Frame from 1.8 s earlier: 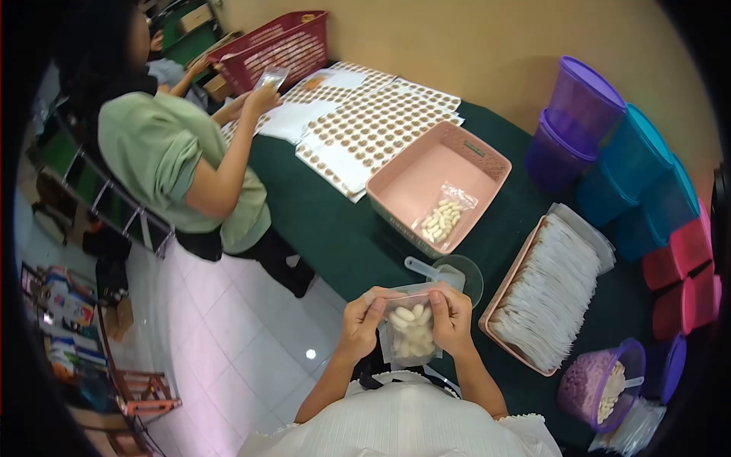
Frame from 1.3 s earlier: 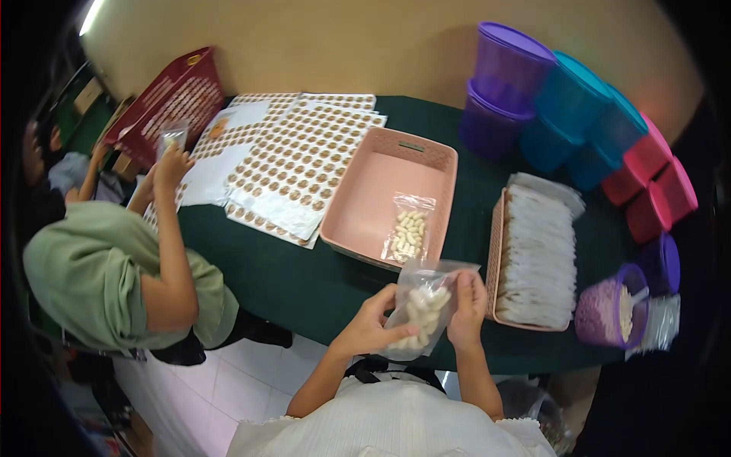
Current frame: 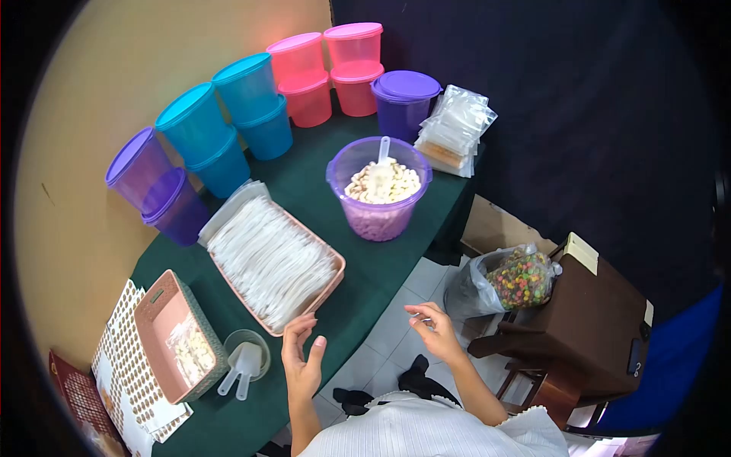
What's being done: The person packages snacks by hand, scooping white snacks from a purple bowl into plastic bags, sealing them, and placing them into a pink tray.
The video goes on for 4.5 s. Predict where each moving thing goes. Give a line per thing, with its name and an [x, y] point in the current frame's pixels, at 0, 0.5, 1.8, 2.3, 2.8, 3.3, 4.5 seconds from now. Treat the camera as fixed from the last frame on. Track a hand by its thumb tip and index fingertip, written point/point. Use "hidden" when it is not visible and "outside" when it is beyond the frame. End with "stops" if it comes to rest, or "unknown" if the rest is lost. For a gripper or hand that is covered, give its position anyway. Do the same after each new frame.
clear zip bag: hidden hidden [381, 183] [415, 197] [425, 189] [441, 184] [360, 171]
left hand: [322, 338]/[313, 323] [323, 290]/[319, 284] [364, 202]/[358, 211] [434, 197]/[391, 170] [432, 171]/[396, 172] [434, 168]/[398, 164] [343, 215]/[325, 206]
right hand: [410, 320]/[406, 311] [461, 288]/[454, 284] [401, 183]/[397, 151] [422, 184]/[414, 176] [414, 179]/[400, 163] [425, 179]/[423, 166] [392, 145]/[379, 150]

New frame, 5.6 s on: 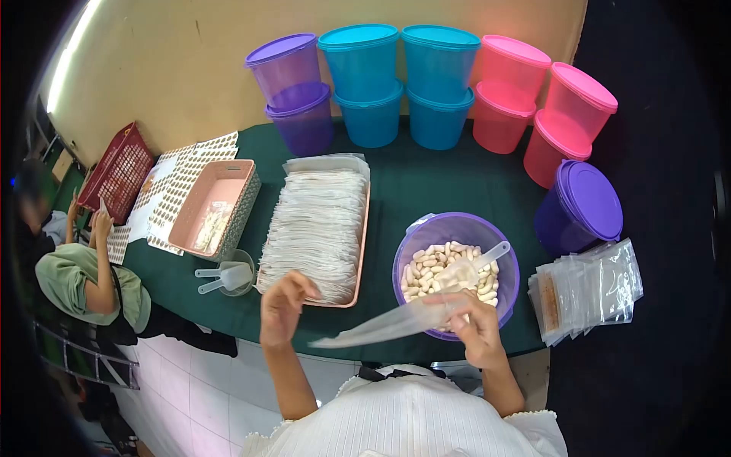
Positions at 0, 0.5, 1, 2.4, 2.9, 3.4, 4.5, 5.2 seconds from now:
clear zip bag: [391, 324] [390, 359] [396, 357] [398, 332] [400, 330] [394, 329] [376, 325] [429, 346]
translucent plastic scoop: [466, 270] [466, 270] [466, 270] [440, 264] [465, 285] [462, 310] [459, 292] [467, 301]
left hand: [282, 321]/[299, 308] [381, 403]/[412, 320] [395, 396]/[408, 321] [389, 361]/[412, 307] [386, 354]/[416, 306] [385, 360]/[408, 300] [391, 361]/[365, 292] [448, 369]/[418, 313]
right hand: [449, 320]/[447, 326] [409, 376]/[416, 374] [423, 368]/[422, 363] [459, 268]/[457, 263] [474, 294]/[476, 298] [472, 308]/[479, 308] [473, 278]/[477, 281] [478, 278]/[486, 282]

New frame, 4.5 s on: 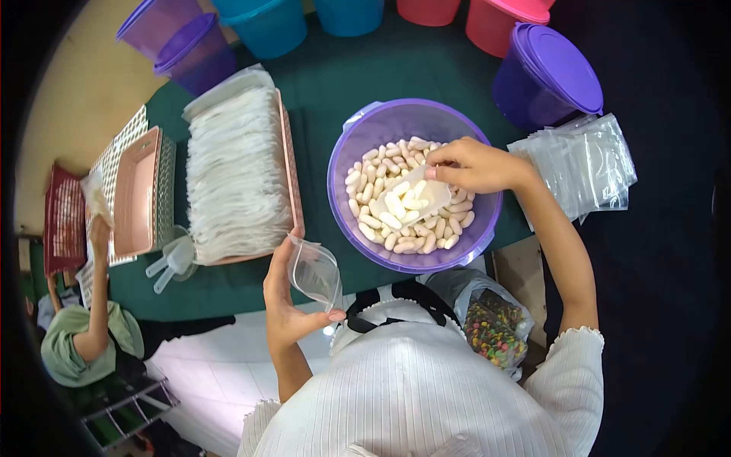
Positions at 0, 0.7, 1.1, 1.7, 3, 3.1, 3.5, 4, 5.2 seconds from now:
clear zip bag: [314, 274] [391, 283] [385, 289] [362, 284] [334, 280] [336, 281] [337, 283] [355, 261] [331, 280]
translucent plastic scoop: [416, 197] [425, 207] [427, 210] [394, 238] [406, 203] [400, 207] [393, 185] [372, 226] [395, 205]
left hand: [347, 318]/[290, 233] [425, 306]/[363, 244] [420, 303]/[361, 259] [398, 299]/[350, 241] [344, 326]/[339, 235] [346, 328]/[339, 236] [361, 331]/[331, 236] [400, 280]/[332, 227] [260, 264]/[338, 220]
right hand: [430, 175]/[436, 177] [435, 177]/[448, 178] [438, 178]/[456, 182] [428, 227]/[429, 218] [418, 188]/[418, 183] [404, 192]/[405, 188] [395, 166]/[394, 172] [386, 211]/[394, 197] [395, 180]/[392, 177]

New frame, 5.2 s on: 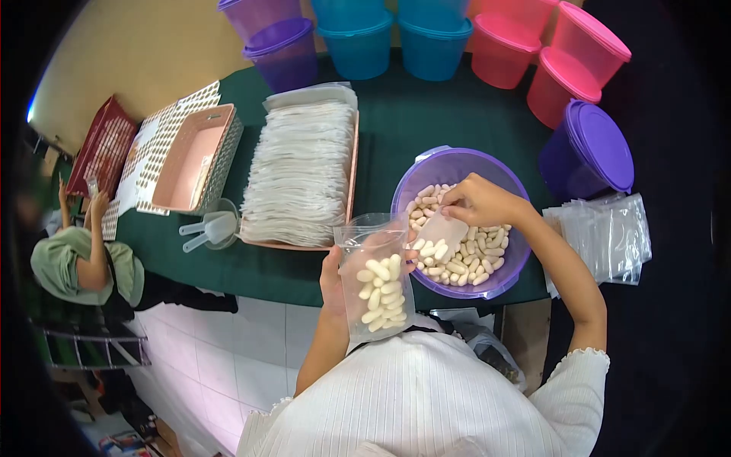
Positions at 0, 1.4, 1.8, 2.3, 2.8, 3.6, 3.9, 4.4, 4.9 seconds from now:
clear zip bag: [377, 280] [407, 265] [414, 270] [457, 280] [350, 354] [238, 416] [219, 416] [160, 356] [153, 296]
translucent plastic scoop: [440, 236] [483, 221] [470, 221] stops
left hand: [325, 246]/[394, 233] [439, 293]/[405, 224] [455, 281]/[400, 226] [478, 318]/[429, 254] [350, 359]/[334, 318] [221, 399]/[223, 396] [212, 404]/[211, 402] [160, 343]/[162, 345] [145, 290]/[152, 289]
right hand: [448, 213]/[445, 211] [499, 200]/[501, 199] [452, 282]/[451, 268] [471, 287]/[442, 248] [363, 341]/[339, 289] [228, 392]/[232, 392] [213, 398]/[213, 394] [162, 342]/[162, 340] [158, 276]/[159, 278]

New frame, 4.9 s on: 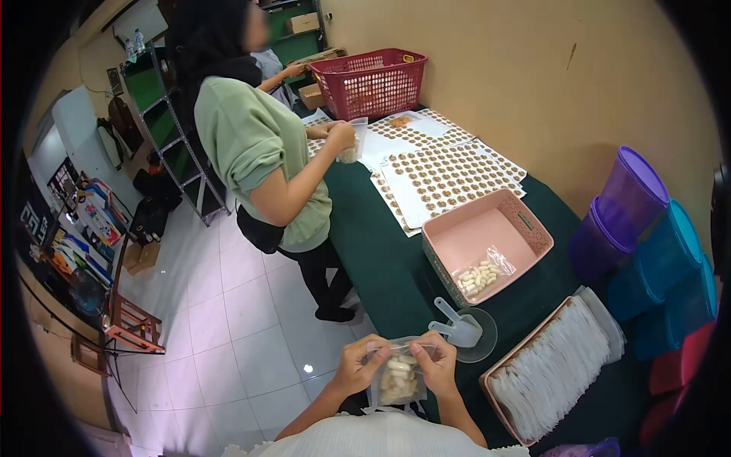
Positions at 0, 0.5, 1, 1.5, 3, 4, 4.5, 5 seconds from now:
clear zip bag: [399, 372] [400, 339] [407, 331] [416, 303] [479, 266] stops
clear zip bag: hidden hidden hidden hidden hidden hidden [556, 419] [580, 419]
left hand: [389, 349]/[392, 351] [387, 307]/[398, 312] [410, 298]/[410, 298] [410, 248]/[421, 259] [395, 273]/[401, 273] [440, 441]/[445, 438] [495, 433]/[500, 431] [559, 401]/[565, 396]
right hand: [411, 347]/[408, 347] [426, 317]/[417, 314] [428, 304]/[425, 301] [400, 312]/[416, 302] [503, 354]/[517, 358] [522, 423]/[525, 422] [566, 440]/[567, 433] [591, 440]/[590, 434]

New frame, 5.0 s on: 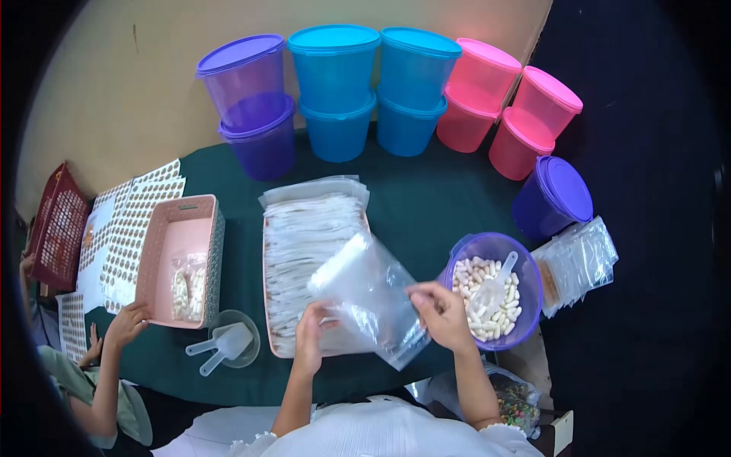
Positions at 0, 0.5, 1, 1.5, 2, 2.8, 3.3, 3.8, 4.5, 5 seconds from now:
clear zip bag: [371, 299] [395, 318] [487, 317] [518, 291] [525, 284] [510, 292] [522, 314] [540, 319] [532, 333] [524, 351]
left hand: [324, 317]/[331, 301] [349, 314]/[354, 306] [446, 350]/[423, 345] [534, 336]/[530, 322] [529, 330]/[526, 326] [532, 331]/[533, 335] [499, 327]/[483, 316] [514, 329]/[511, 333] [511, 360]/[498, 364] [546, 358]/[550, 314]
right hand: [415, 299]/[408, 293] [460, 339]/[454, 331] [533, 325]/[531, 320] [537, 332]/[540, 327] [539, 335]/[540, 320] [535, 314]/[534, 296] [539, 318]/[535, 302] [554, 321]/[547, 307] [554, 309]/[545, 300] [547, 331]/[539, 322]

